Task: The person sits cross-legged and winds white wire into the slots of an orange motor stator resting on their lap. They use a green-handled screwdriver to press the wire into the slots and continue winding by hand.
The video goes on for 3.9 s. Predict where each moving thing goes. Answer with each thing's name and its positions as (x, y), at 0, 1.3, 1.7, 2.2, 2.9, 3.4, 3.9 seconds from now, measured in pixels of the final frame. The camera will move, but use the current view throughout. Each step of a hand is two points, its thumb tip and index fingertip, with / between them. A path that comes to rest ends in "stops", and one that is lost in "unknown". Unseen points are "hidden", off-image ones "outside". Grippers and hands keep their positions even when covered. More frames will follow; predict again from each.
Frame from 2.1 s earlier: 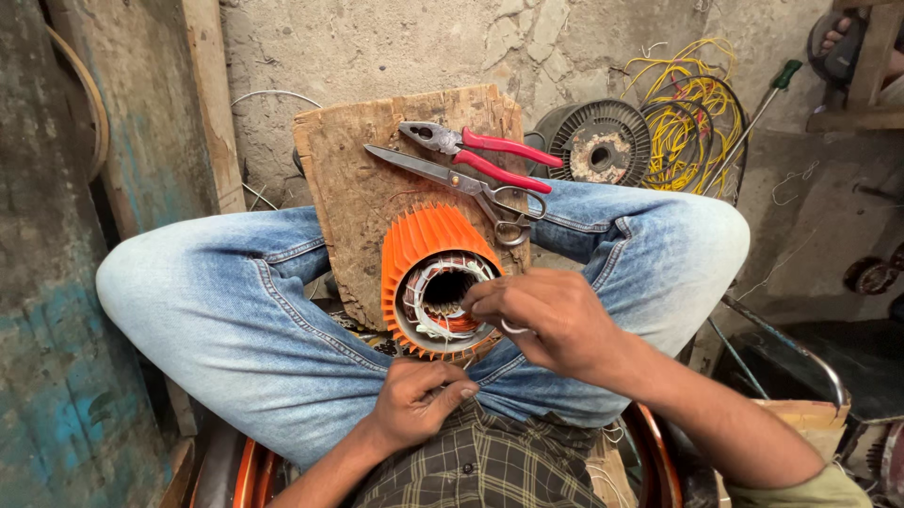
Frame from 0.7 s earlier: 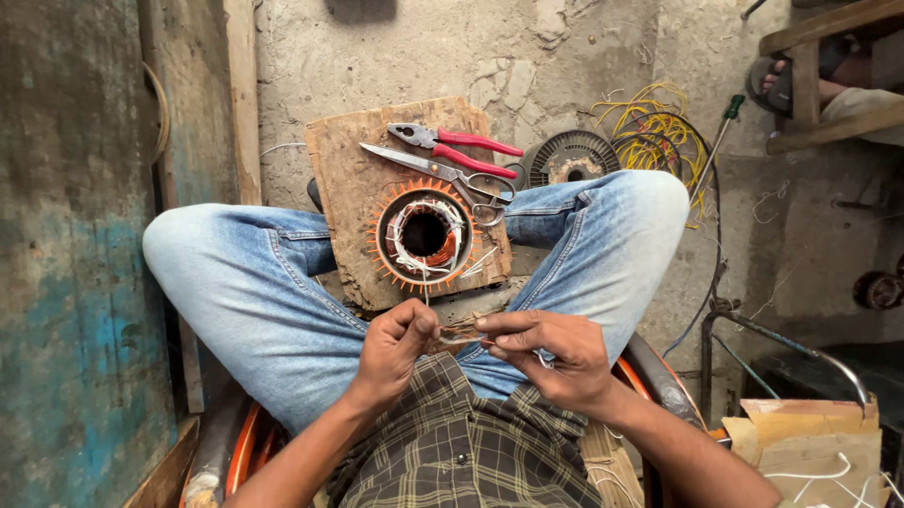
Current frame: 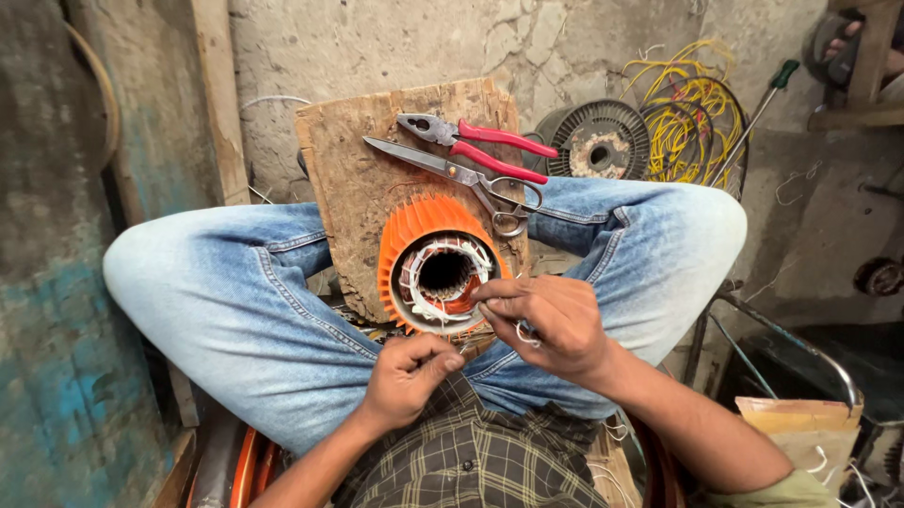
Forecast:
white binding thread: (523, 334) (505, 326) (429, 336) (442, 330) (440, 324) (446, 334) (450, 347)
left hand: (457, 360)/(456, 364) (461, 375)/(460, 376) (459, 369)/(451, 359) (468, 370)/(459, 354) (452, 338)/(439, 320) (466, 356)/(461, 352) (459, 381)/(467, 374)
right hand: (482, 313)/(497, 306) (466, 297)/(480, 284) (453, 294)/(459, 268) (461, 279)/(456, 265) (449, 298)/(429, 271) (444, 293)/(439, 271) (481, 377)/(473, 352)

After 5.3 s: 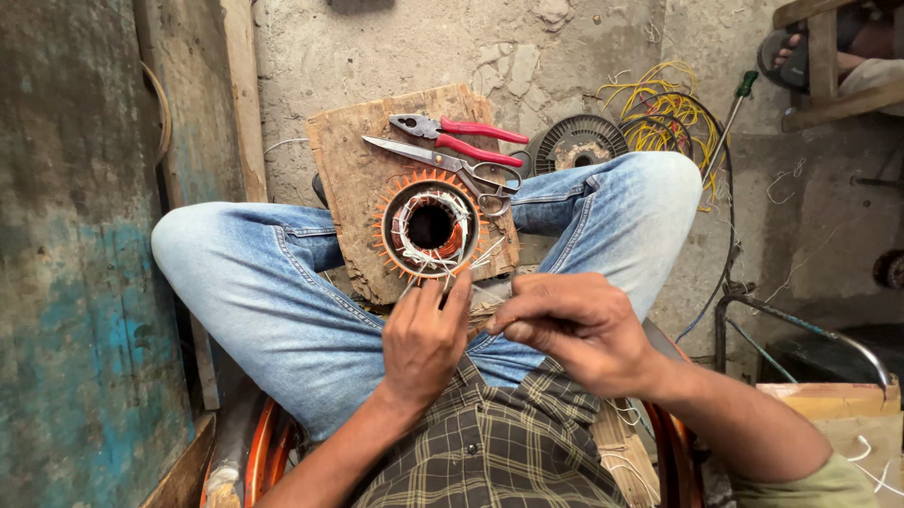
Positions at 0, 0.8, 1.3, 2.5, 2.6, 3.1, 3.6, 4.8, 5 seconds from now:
white binding thread: (459, 289) (465, 275) (444, 236) (457, 228) (472, 256) (476, 285) (470, 292) (558, 294) (563, 270)
left hand: (467, 297)/(469, 256) (479, 329)/(480, 305) (430, 276)/(430, 244) (421, 268)/(428, 251) (426, 273)/(426, 254) (428, 285)/(420, 256) (430, 256)/(442, 240) (494, 338)/(498, 326) (491, 339)/(496, 326)
right hand: (514, 332)/(507, 325) (477, 284)/(469, 283) (440, 217)/(441, 239) (480, 170)/(484, 198) (509, 249)/(520, 264) (486, 348)/(509, 342) (481, 353)/(510, 348) (633, 267)/(620, 254) (649, 242)/(629, 228)

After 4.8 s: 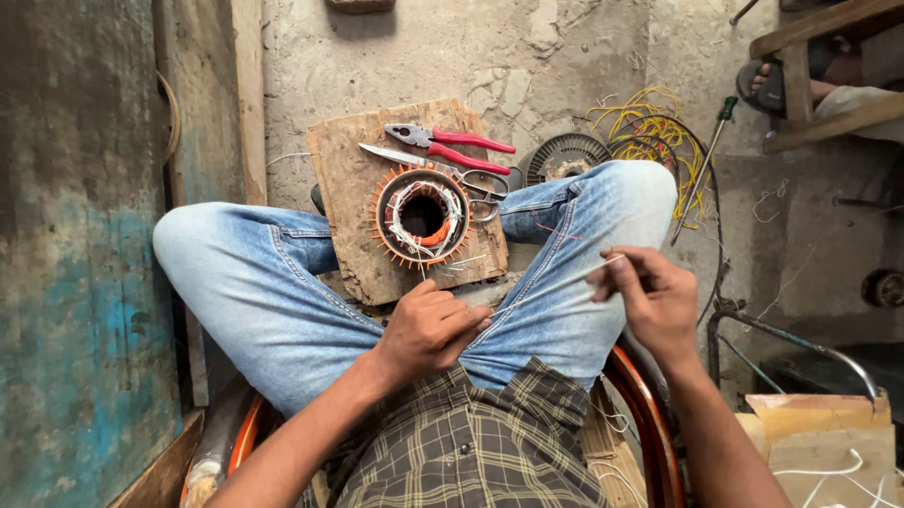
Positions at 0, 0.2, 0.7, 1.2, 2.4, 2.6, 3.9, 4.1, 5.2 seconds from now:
white binding thread: (544, 285) (549, 262) (532, 276) (470, 291) (420, 259) (420, 257) (418, 267) (421, 270) (461, 287)
left hand: (482, 327)/(486, 314) (480, 328)/(484, 315) (475, 314)/(472, 294) (467, 305)/(463, 298) (470, 304)/(461, 295) (471, 303)/(462, 294) (472, 311)/(463, 304) (474, 313)/(464, 305) (451, 293)/(452, 291)
right hand: (615, 260)/(604, 248) (630, 237)/(611, 224) (668, 199)/(652, 189) (483, 295)/(483, 280) (443, 225)/(448, 213) (438, 227)/(445, 216) (440, 227)/(447, 222) (434, 228)/(444, 223) (477, 291)/(482, 279)

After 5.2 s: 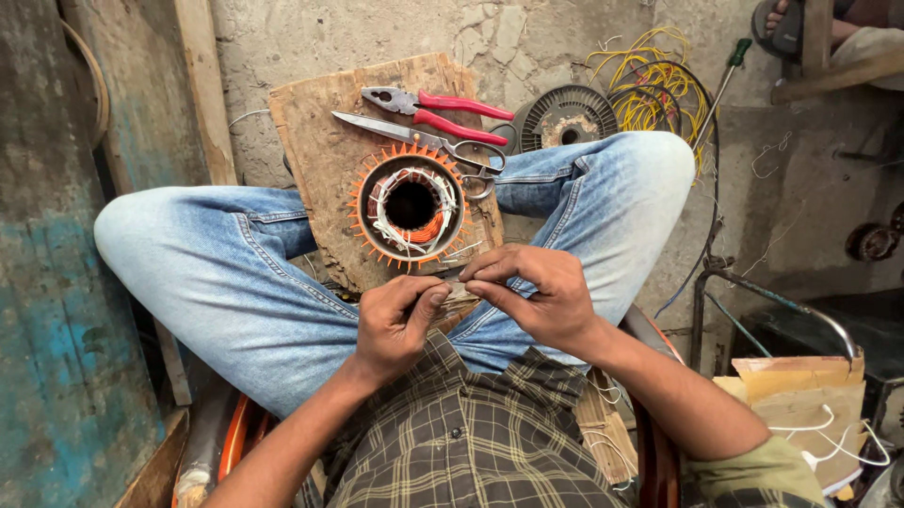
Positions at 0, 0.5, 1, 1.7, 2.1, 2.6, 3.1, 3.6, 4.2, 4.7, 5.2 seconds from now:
white binding thread: (455, 284) (450, 285) (444, 261) (445, 260) (444, 263) (441, 270) (408, 256) (410, 262) (433, 254) (443, 246) (429, 252)
left hand: (444, 290)/(444, 285) (439, 281)/(439, 284) (444, 292)/(440, 286) (460, 304)/(448, 290) (461, 303)/(450, 290) (458, 304)/(448, 285) (463, 302)/(450, 296) (458, 302)/(451, 292) (435, 265)/(425, 244) (447, 252)/(435, 264) (433, 260)/(412, 235)
right hand: (473, 290)/(478, 278) (472, 285)/(476, 269) (444, 225)/(453, 212) (431, 221)/(435, 200) (431, 226)/(437, 207) (440, 228)/(433, 213) (422, 227)/(425, 216) (424, 227)/(434, 222) (414, 216)/(396, 202) (420, 219)/(410, 215) (418, 223)/(416, 214)

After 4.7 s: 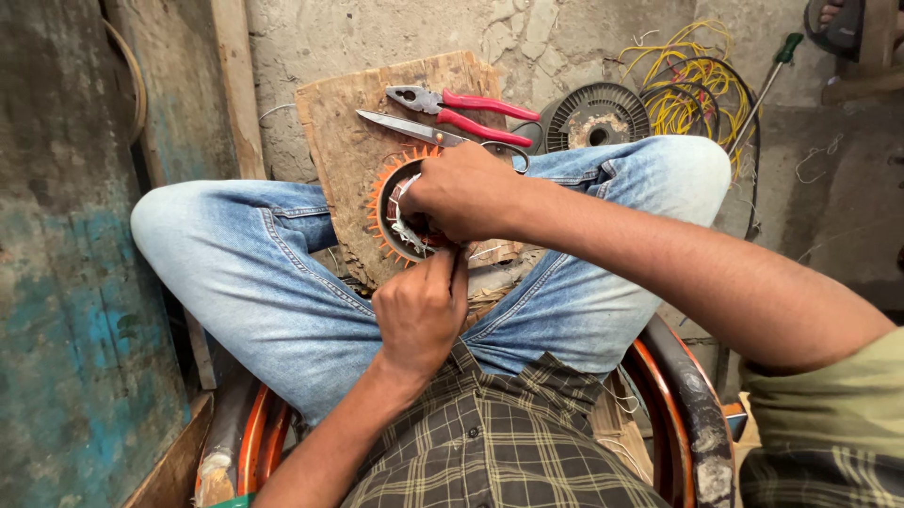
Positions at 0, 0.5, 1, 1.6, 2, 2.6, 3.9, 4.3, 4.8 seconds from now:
white binding thread: (459, 251) (445, 258) (425, 249) (418, 252) (426, 247) (431, 248) (435, 240) (419, 236) (413, 227)
left hand: (463, 258)/(451, 270) (448, 266)/(428, 241) (419, 264)/(415, 247) (433, 280)/(431, 260) (434, 275)/(428, 257) (428, 271)/(422, 253) (437, 248)/(425, 240) (433, 248)/(422, 235) (441, 240)/(423, 245)
right hand: (437, 223)/(427, 218) (434, 226)/(433, 217) (435, 226)/(433, 211) (439, 223)/(425, 211) (437, 227)/(446, 217) (439, 234)/(432, 216) (430, 221)/(427, 207) (424, 221)/(420, 210) (431, 211)/(431, 203)

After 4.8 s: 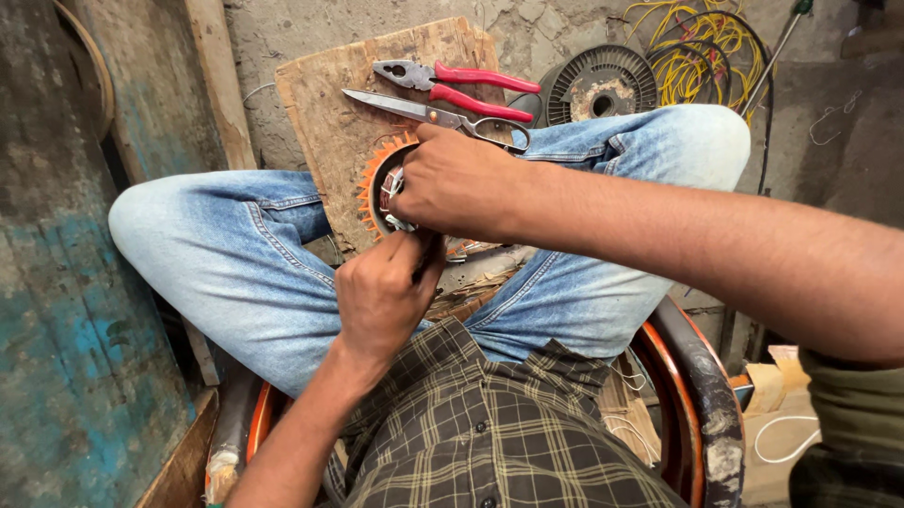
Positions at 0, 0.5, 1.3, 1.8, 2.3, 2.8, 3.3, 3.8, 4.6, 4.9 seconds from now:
white binding thread: (412, 229) (408, 231) (434, 237) (451, 241) (443, 262) (452, 284) (475, 273) (461, 264) (448, 248) (437, 249)
left hand: (442, 242)/(424, 249) (444, 260)/(452, 254) (448, 248)/(448, 249) (449, 259)/(442, 257) (435, 268)/(436, 249) (425, 275)/(440, 260) (436, 274)/(471, 249) (456, 292)/(463, 273) (423, 221)/(427, 206) (414, 228)/(414, 219)
right hand: (431, 210)/(431, 202) (430, 208)/(438, 201) (417, 211)/(419, 210) (448, 242)/(434, 223) (465, 278)/(459, 266) (478, 312)/(471, 305) (511, 276)/(502, 272) (479, 261)/(463, 242) (494, 322)/(496, 280) (472, 247)/(469, 206)

